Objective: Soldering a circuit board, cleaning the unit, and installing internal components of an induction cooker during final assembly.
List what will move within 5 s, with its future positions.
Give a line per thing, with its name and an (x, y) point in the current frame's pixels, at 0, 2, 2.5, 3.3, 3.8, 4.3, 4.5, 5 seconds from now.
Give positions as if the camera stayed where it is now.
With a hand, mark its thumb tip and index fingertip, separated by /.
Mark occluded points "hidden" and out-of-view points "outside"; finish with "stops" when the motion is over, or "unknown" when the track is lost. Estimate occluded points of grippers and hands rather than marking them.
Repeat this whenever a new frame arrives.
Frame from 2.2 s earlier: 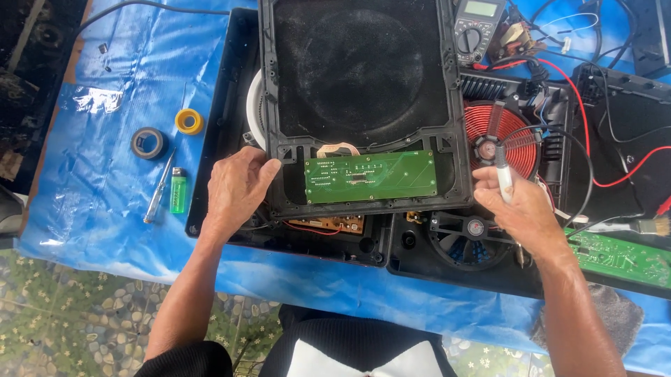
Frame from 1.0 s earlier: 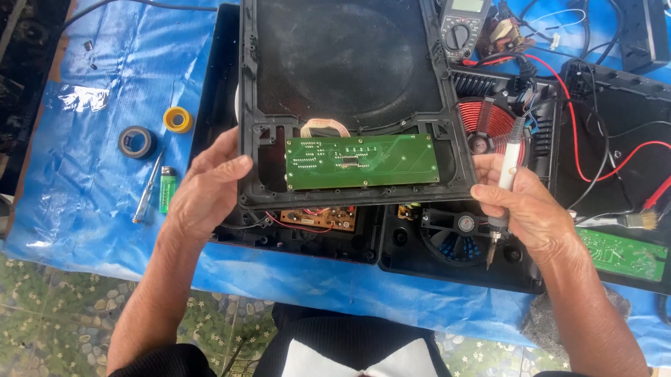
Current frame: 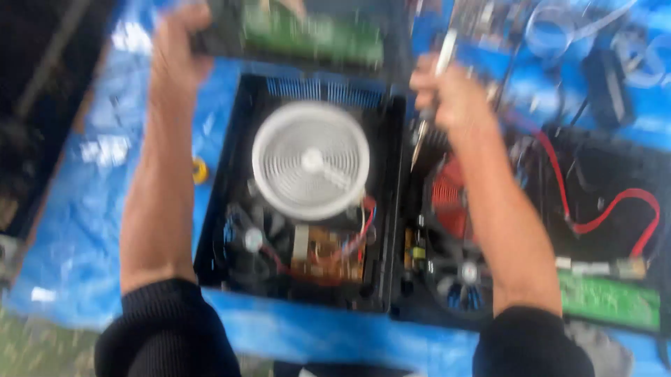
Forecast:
black cooker cover with green circuit board: (309, 23) (308, 48) (314, 80) stops
white and gray soldering iron: (436, 82) (410, 91) (423, 93) (578, 298) (513, 351) (516, 365) (522, 364) (535, 370)
clear tester screwdriver: (169, 242) (169, 242) (169, 242) (169, 242) (169, 242) (169, 242) (176, 234) (183, 230)
left hand: (209, 21)/(211, 19) (235, 56)/(234, 47) unknown
right hand: (413, 86)/(418, 68) (394, 89)/(400, 79) (411, 63)/(417, 51) (584, 293)/(591, 305) (519, 329)/(515, 324) (516, 341)/(506, 338) (514, 350)/(506, 333) (521, 363)/(508, 344)

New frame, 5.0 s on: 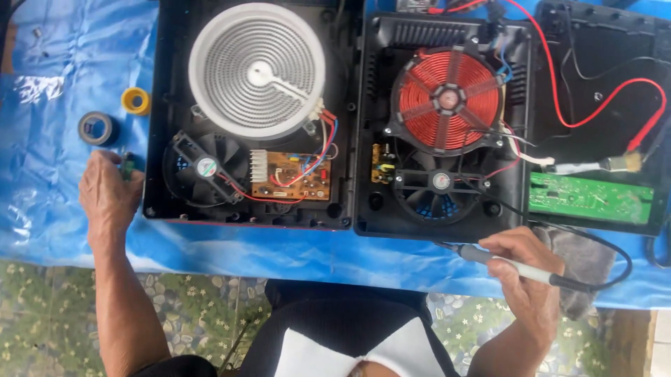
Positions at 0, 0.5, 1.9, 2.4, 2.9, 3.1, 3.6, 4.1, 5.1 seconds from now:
white and gray soldering iron: (507, 265) (568, 270) (655, 121) (655, 128) stops
green lighter: (128, 167) (85, 161) (267, 147) (274, 152) (292, 147) (300, 148) (343, 158) (342, 164) (338, 154)
clear tester screwdriver: (123, 155) hidden (305, 193) (314, 197) (333, 193) (343, 194) (393, 208) (385, 210) (380, 198)
small paintbrush: (598, 165) (598, 165) (598, 165) (598, 165) (598, 165) (598, 165) (598, 165) (582, 169) (578, 174)
left hand: (129, 175)/(117, 161) (86, 167)/(82, 162) (209, 147)/(225, 126) (212, 150)/(228, 132) (224, 145)/(238, 127) (228, 146)/(243, 129) (263, 154)/(279, 137) (274, 158)/(288, 145) (276, 150)/(291, 137)
right hand: (493, 260)/(484, 245) (586, 272)/(552, 259) outside/(649, 129) (554, 196)/(563, 180) (562, 217)/(560, 209) (573, 223)/(569, 220) (571, 218)/(566, 214) (598, 178)/(595, 163) (571, 179)/(573, 167)

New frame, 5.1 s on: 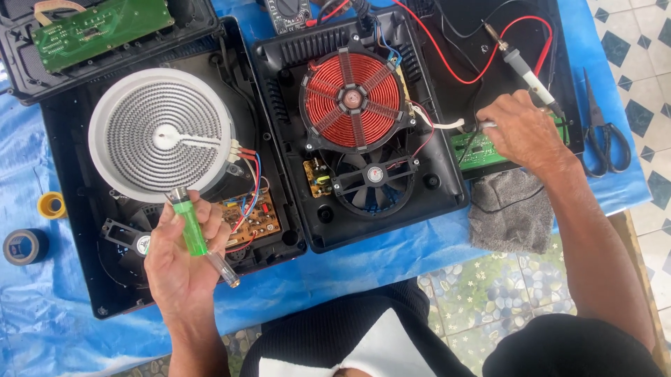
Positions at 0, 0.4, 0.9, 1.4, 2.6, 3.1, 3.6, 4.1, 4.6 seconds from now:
green lighter: (190, 224) (186, 226) (185, 227) (227, 199) (92, 253) (75, 256) (71, 271) (62, 300) (211, 256)
clear tester screwdriver: (217, 263) (215, 265) (214, 266) (249, 247) (135, 294) (131, 307) (127, 319) (123, 331) (235, 305)
small paintbrush: (489, 125) (493, 113) hidden hidden (400, 156) (591, 117) (582, 113) (474, 115) hidden
left hand: (182, 217)/(196, 197) (178, 219)/(191, 200) (178, 221)/(190, 200) (224, 194)/(231, 170) (84, 245)/(80, 236) (76, 261)/(72, 263) (20, 276)/(31, 281) (51, 292)/(46, 285) (215, 252)/(212, 233)
right hand: (485, 131)/(483, 119) (494, 116)/(492, 105) (528, 72)/(514, 43) unknown

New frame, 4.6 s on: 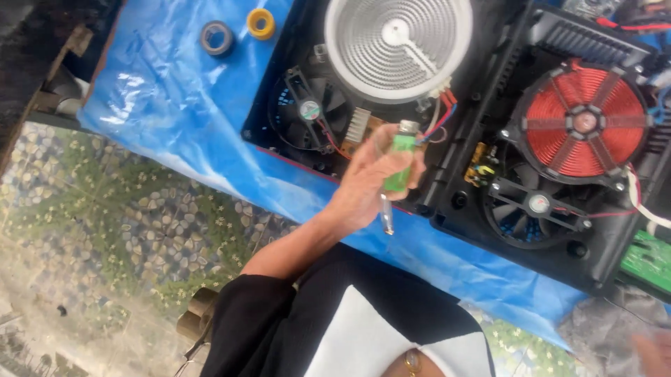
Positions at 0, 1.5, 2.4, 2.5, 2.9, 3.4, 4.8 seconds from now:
green lighter: (399, 157) (313, 162) (223, 175) (211, 175) (183, 174) (177, 144) (520, 139)
clear tester screwdriver: (386, 212) (325, 206) (246, 215) (233, 215) hidden hidden (491, 181)
gray cloth: (613, 337) (405, 229) (281, 178) (263, 170) (206, 121) (205, 83) (205, 83)
black tape roll: (217, 38) (217, 38) (217, 38) (217, 38) (217, 38) (217, 38) (253, 5)
left hand: (412, 157)/(414, 139) (323, 162)/(323, 132) (235, 167)/(220, 148) (224, 166)/(208, 149) (197, 175)/(184, 165) (167, 136)/(155, 134) (269, 24)/outside
right hand: (628, 331)/(650, 330) (388, 251)/(412, 211) (278, 214)/(280, 170) (258, 204)/(262, 158) (197, 167)/(205, 119) (185, 155)/(176, 113) (504, 145)/(504, 138)

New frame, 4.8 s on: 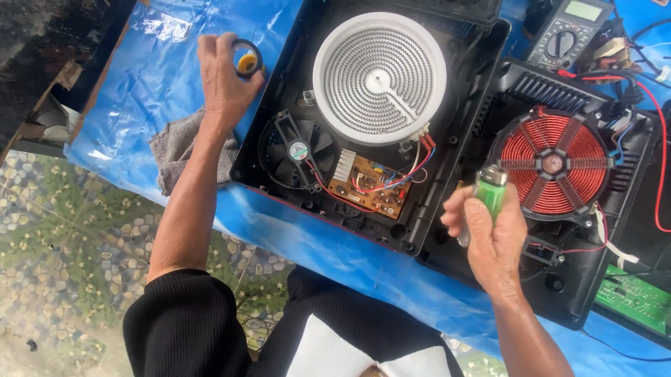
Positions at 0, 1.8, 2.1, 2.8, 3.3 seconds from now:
green lighter: (489, 195) (586, 248) (593, 250) (582, 256) (618, 305)
clear tester screwdriver: (464, 232) (537, 264) (536, 268) (528, 273) (566, 310)
gray cloth: (189, 153) (189, 153) (189, 153) (197, 129) (253, 29)
right hand: (475, 200)/(474, 192) (564, 248)/(556, 241) (566, 247)/(559, 244) (557, 253)/(554, 250) (605, 299)/(580, 287)

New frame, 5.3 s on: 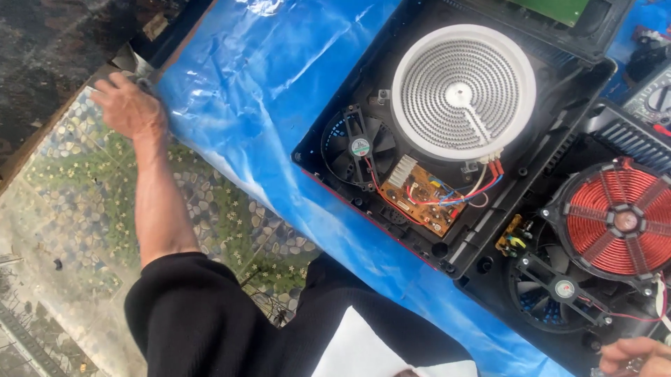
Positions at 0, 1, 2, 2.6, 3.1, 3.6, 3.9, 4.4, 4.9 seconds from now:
green lighter: hidden (662, 344) (462, 230) (450, 232) (322, 124) (274, 128) (281, 153) (280, 168) (280, 168)
clear tester screwdriver: hidden (604, 353) (465, 284) (452, 250) (531, 258) (658, 311) (642, 296) (647, 320) (653, 317)
gray cloth: (136, 89) (170, 128) (290, 84) (290, 84) (290, 84) (290, 84) (290, 84) (287, 84) (213, 73)
left hand: (134, 76)/(122, 86) (163, 118)/(153, 102) (464, 250)/(470, 227) (465, 231)/(480, 232) (322, 120)/(333, 110) (269, 131)/(274, 116) (279, 154)/(285, 144) (289, 90)/(275, 76) (196, 51)/(191, 46)
right hand: (639, 367)/(618, 349) (646, 331)/(619, 322) (463, 245)/(448, 240) (455, 254)/(440, 263) (522, 284)/(508, 256) (645, 326)/(644, 285) (617, 308)/(615, 281) (628, 326)/(630, 303) (630, 323)/(635, 303)

